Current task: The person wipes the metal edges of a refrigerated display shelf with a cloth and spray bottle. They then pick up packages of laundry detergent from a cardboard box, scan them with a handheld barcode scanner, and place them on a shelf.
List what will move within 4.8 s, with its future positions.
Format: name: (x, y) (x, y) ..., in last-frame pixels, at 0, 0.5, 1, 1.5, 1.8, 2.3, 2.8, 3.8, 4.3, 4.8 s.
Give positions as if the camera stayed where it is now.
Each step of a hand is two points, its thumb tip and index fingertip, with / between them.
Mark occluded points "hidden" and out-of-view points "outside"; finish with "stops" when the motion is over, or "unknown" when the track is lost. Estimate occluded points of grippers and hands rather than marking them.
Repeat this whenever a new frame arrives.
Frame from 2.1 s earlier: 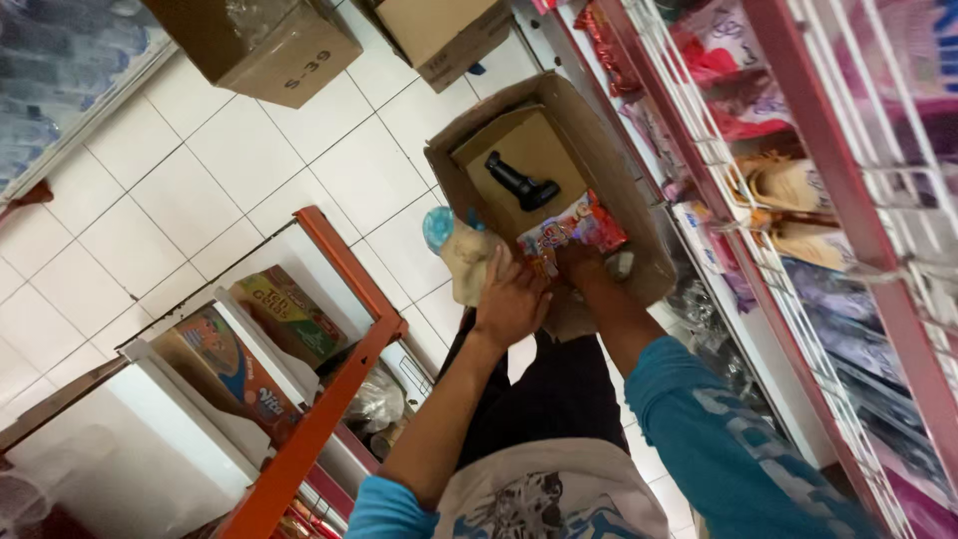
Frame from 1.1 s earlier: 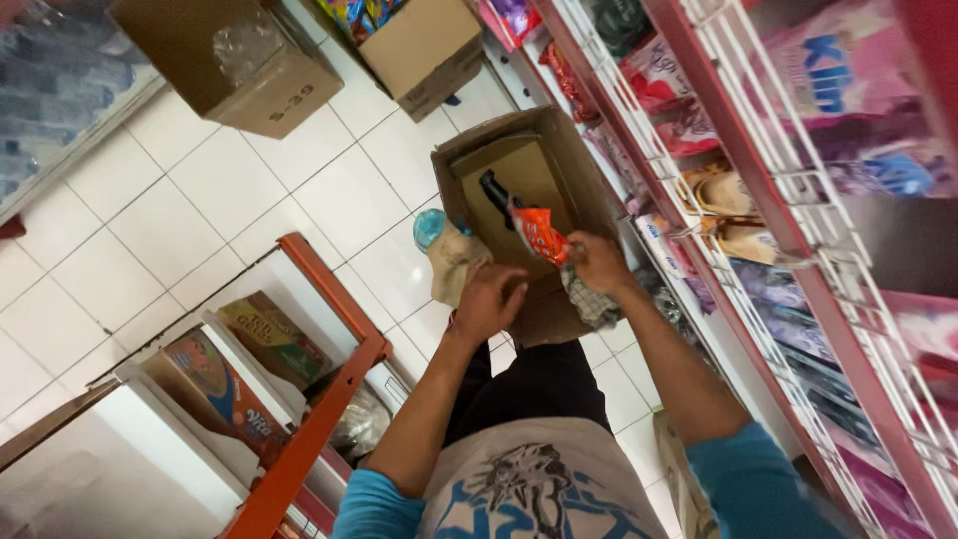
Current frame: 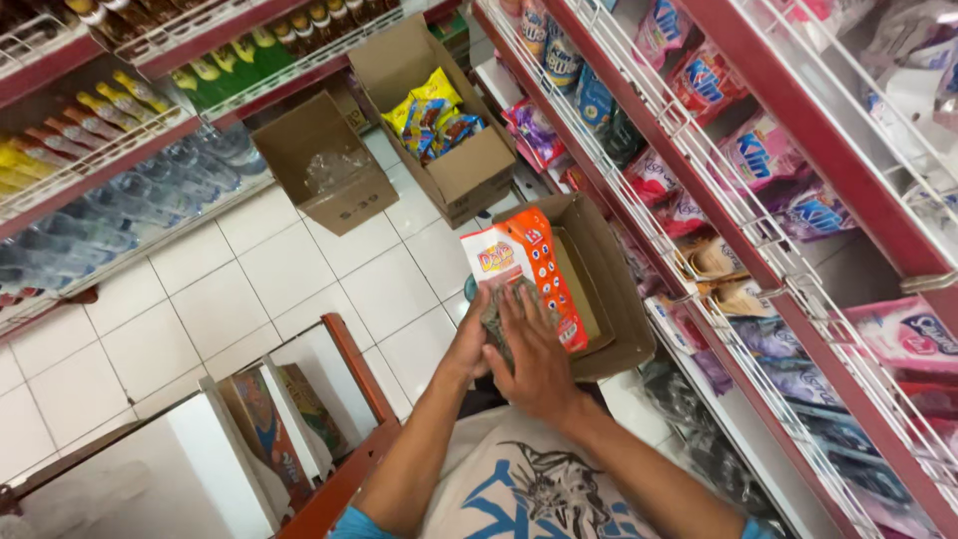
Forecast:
orange and white Daia detergent packet: (525, 279) (522, 263) (522, 260) (547, 268) (532, 255) (528, 250) (505, 249) (530, 280) (546, 273) (545, 273)
green checkered cloth: (506, 320) (518, 318) (526, 324) (597, 324) (529, 315) (517, 296) (525, 305) (631, 276) (635, 289) (635, 289)
left hand: (482, 284)/(524, 281) (475, 279)/(517, 265) (478, 279)/(521, 267) (514, 282)/(476, 252) (490, 279)/(531, 272) (487, 284)/(516, 268) (466, 274)/(501, 262) (523, 283)/(526, 276) (553, 280)/(545, 254) (547, 290)/(545, 280)
right hand: (493, 345)/(505, 294) (520, 336)/(510, 299) (528, 338)/(522, 302) (576, 300)/(585, 277) (534, 345)/(532, 311) (509, 333)/(501, 296) (530, 342)/(510, 318) (607, 328)/(603, 307) (562, 304)/(563, 297) (551, 305)/(551, 295)

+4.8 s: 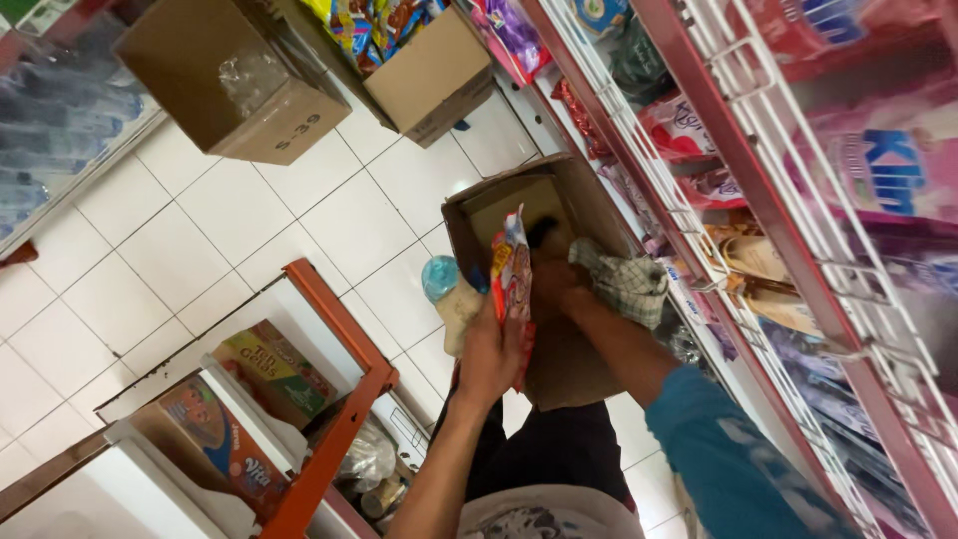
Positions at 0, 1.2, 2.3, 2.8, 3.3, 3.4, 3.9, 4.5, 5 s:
orange and white Daia detergent packet: (512, 287) (562, 395) outside outside outside hidden hidden hidden hidden
black handheld barcode scanner: (542, 240) outside outside outside outside outside hidden outside outside
left hand: (513, 318)/(513, 293) (604, 383)/(673, 395) outside outside outside unknown
right hand: (533, 274)/(534, 259) outside/(657, 512) outside outside outside outside unknown

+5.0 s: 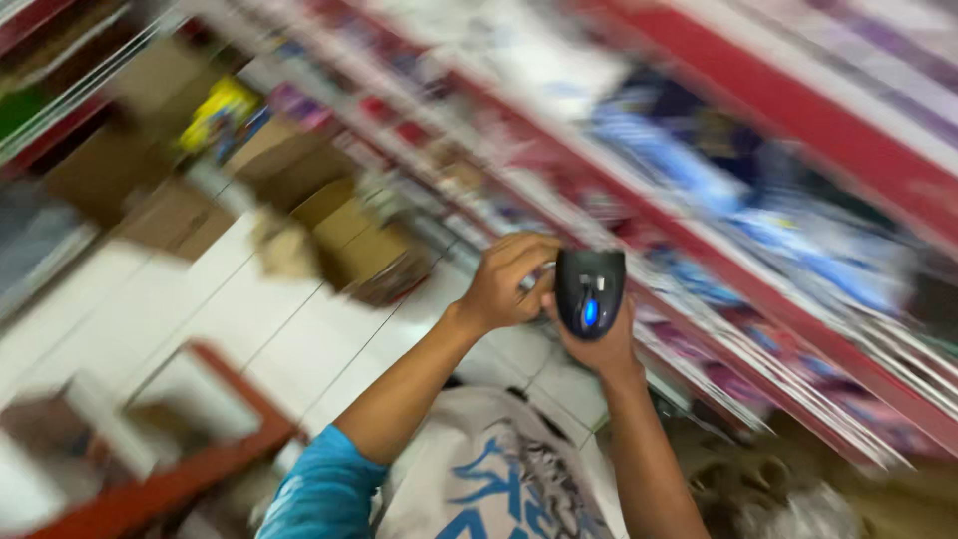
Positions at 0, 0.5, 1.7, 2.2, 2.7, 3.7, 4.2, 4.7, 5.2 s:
black handheld barcode scanner: (590, 292) (376, 261) hidden (231, 244) hidden hidden hidden hidden hidden
beige cleaning cloth: (280, 244) (280, 244) (270, 226) (200, 327) (263, 476) outside outside outside outside
blue spray bottle: (257, 239) (257, 239) hidden (188, 343) (280, 392) outside (209, 500) outside outside
left hand: (558, 273)/(559, 255) (331, 287)/(317, 266) (258, 221)/(249, 209) (160, 332)/(162, 340) (229, 520)/outside outside outside outside outside
right hand: (545, 300)/(568, 286) (375, 263)/(387, 272) (292, 226)/(282, 210) (218, 338)/(141, 317) (292, 396)/(193, 429) outside outside outside outside

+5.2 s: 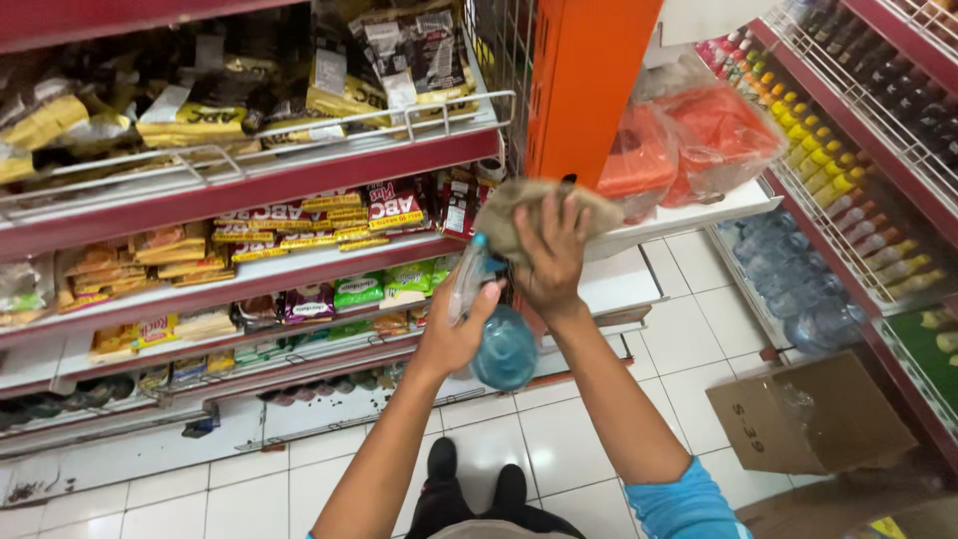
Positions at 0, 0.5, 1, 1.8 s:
beige cleaning cloth: (545, 216) (559, 162) (574, 140) (562, 279)
blue spray bottle: (497, 332) (499, 280) (494, 271) (479, 317)
left hand: (496, 286)/(492, 247) (485, 246)/(479, 196) (482, 245)/(489, 194) (496, 294)/(510, 262)
right hand: (514, 252)/(521, 213) (536, 196)/(534, 159) (535, 193)/(525, 149) (533, 299)/(524, 278)

